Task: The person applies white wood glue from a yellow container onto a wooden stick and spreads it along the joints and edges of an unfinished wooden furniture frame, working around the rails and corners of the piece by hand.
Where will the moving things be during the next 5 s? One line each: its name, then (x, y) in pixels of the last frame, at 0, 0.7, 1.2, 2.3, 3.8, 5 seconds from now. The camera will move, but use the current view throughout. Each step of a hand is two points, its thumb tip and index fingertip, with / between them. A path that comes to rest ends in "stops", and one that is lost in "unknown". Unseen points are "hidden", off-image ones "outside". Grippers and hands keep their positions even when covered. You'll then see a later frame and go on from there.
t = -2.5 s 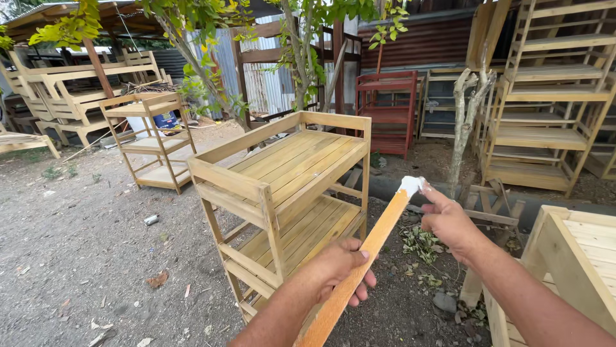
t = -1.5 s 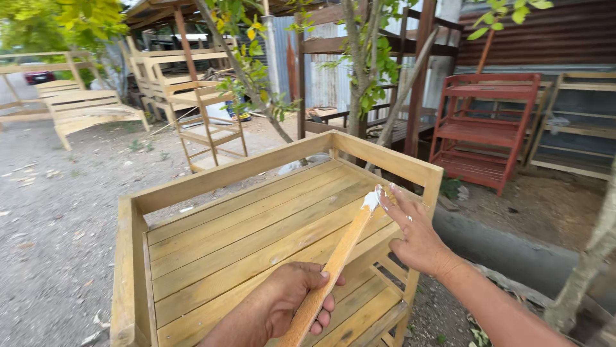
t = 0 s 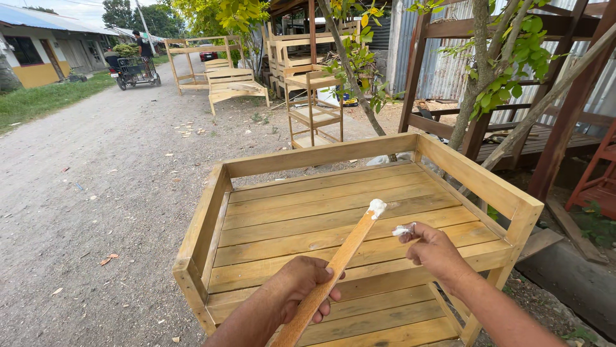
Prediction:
long flat wooden stick with white glue on its tip: (322, 287) (341, 294) (333, 297) (321, 301) (300, 304) (339, 300)
left hand: (327, 270)/(337, 278) (347, 280)/(346, 276) (340, 282)/(346, 289) (324, 286)/(327, 281) (310, 283)/(317, 288) (345, 285)/(349, 290)
right hand: (413, 249)/(400, 235) (441, 280)/(428, 263) (423, 288)/(418, 265) (398, 290)/(394, 267) (393, 289)/(389, 269) (451, 277)/(443, 254)

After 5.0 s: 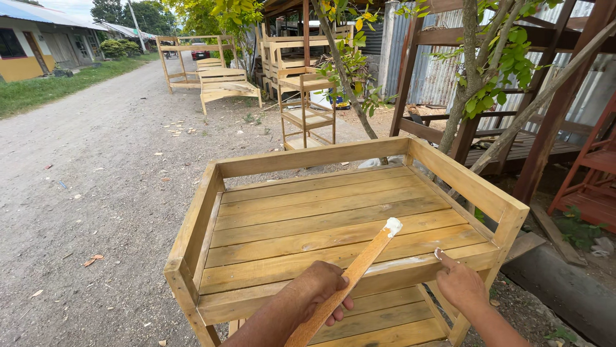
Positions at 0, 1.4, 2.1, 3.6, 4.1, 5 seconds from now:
long flat wooden stick with white glue on its tip: (337, 294) (326, 292) (312, 297) (302, 299) (300, 301) (305, 304)
left hand: (343, 279)/(347, 284) (333, 276)/(339, 281) (323, 273)/(326, 275) (312, 277)/(317, 280) (309, 278)/(314, 283) (316, 282)/(321, 285)
right hand: (446, 274)/(438, 252) (418, 278)/(409, 259) (389, 282)/(378, 265) (423, 277)/(413, 257) (397, 288)/(394, 262) (380, 292)/(372, 268)

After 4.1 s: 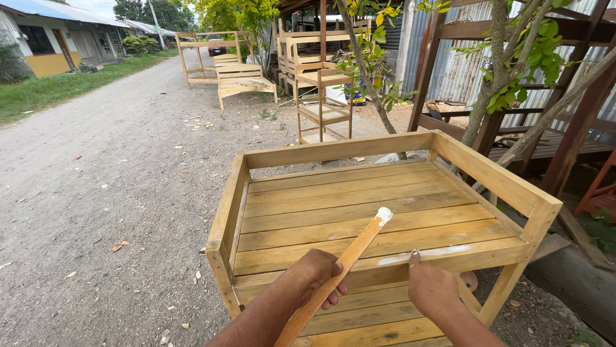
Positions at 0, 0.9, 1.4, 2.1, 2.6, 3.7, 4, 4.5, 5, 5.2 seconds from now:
long flat wooden stick with white glue on its tip: (327, 286) (332, 289) (347, 273) (317, 268) (309, 274) (292, 274) (293, 274) (295, 280) (289, 282) (288, 283)
left hand: (336, 265)/(340, 270) (343, 269)/(347, 272) (359, 250)/(364, 257) (328, 242)/(335, 249) (322, 247)/(329, 255) (301, 250)/(309, 256) (301, 252)/(308, 255) (306, 263)/(310, 268) (297, 261)/(301, 262) (298, 262)/(302, 265)
right hand: (420, 279)/(418, 254) (404, 282)/(395, 258) (459, 270)/(447, 253) (418, 277)/(405, 256) (383, 286)/(372, 264) (370, 266)/(349, 249) (370, 266)/(350, 254) (383, 233)/(367, 213) (378, 252)/(360, 240) (380, 262)/(362, 253)

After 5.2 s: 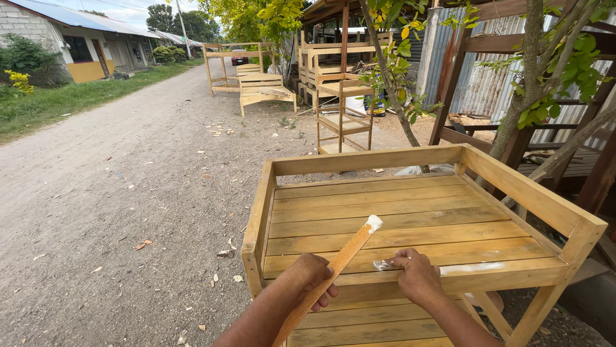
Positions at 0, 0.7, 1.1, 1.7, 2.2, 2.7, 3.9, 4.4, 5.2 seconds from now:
long flat wooden stick with white glue on its tip: (317, 290) (318, 293) (322, 291) (322, 292) (324, 293) (326, 291) (323, 287) (327, 284) (321, 278)
right hand: (408, 274)/(389, 264) (411, 280)/(386, 265) (410, 281)/(378, 269) (406, 283)/(373, 269) (425, 273)/(403, 251) (405, 264)/(385, 253) (408, 265)/(389, 256) (400, 267)/(385, 257) (398, 262)/(384, 256)

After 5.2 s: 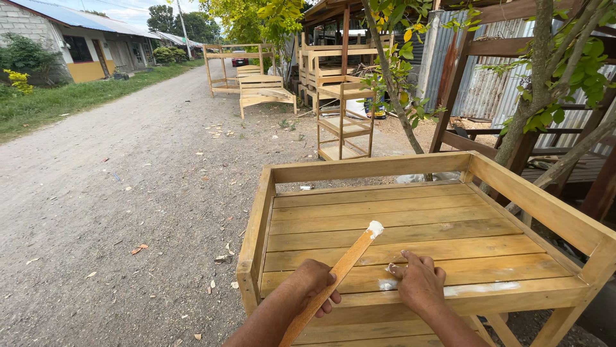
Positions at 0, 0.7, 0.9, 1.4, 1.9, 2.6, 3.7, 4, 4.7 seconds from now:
long flat wooden stick with white glue on its tip: (322, 294) (317, 288) (316, 284) (317, 284) (334, 286) (359, 286) (525, 251) (490, 223) (489, 202)
left hand: (330, 275)/(334, 281) (323, 271)/(327, 274) (322, 268)/(326, 271) (322, 271)/(327, 274) (341, 270)/(346, 277) (366, 270)/(372, 274) (554, 230)/(556, 238) (524, 206)/(521, 214) (516, 176)/(511, 184)
right hand: (404, 277)/(390, 270) (381, 271)/(363, 260) (387, 271)/(365, 258) (381, 267)/(360, 262) (422, 280)/(407, 271) (434, 278)/(437, 275) outside outside (572, 162)/(555, 146)

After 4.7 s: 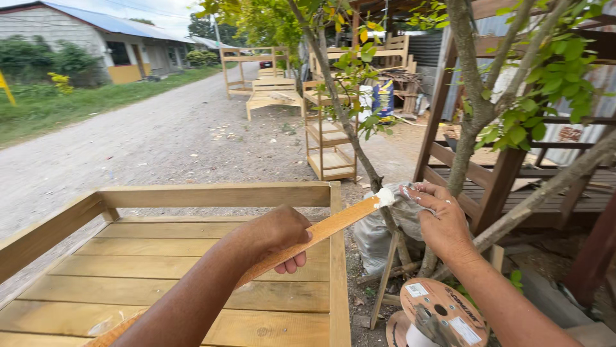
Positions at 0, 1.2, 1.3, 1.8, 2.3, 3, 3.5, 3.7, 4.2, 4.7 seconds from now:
long flat wooden stick with white glue on its tip: (255, 269) (222, 287) (224, 278) (190, 255) (183, 258) (180, 253) (179, 255) (174, 259) (156, 269) (159, 267)
left hand: (307, 233)/(312, 242) (276, 220)/(275, 223) (274, 214)/(275, 219) (242, 205)/(243, 210) (232, 214)/(234, 216) (232, 208)/(239, 209) (231, 212)/(240, 211) (225, 213)/(233, 212) (212, 214)/(219, 214) (216, 211)/(221, 212)
right hand: (425, 213)/(404, 188) (335, 179)/(318, 177) (333, 175)/(315, 172) (315, 169)/(296, 168) (314, 175)/(301, 183) (319, 178)/(312, 191) (325, 177)/(319, 190) (324, 178)/(317, 193) (326, 175)/(316, 189) (329, 171)/(321, 182)

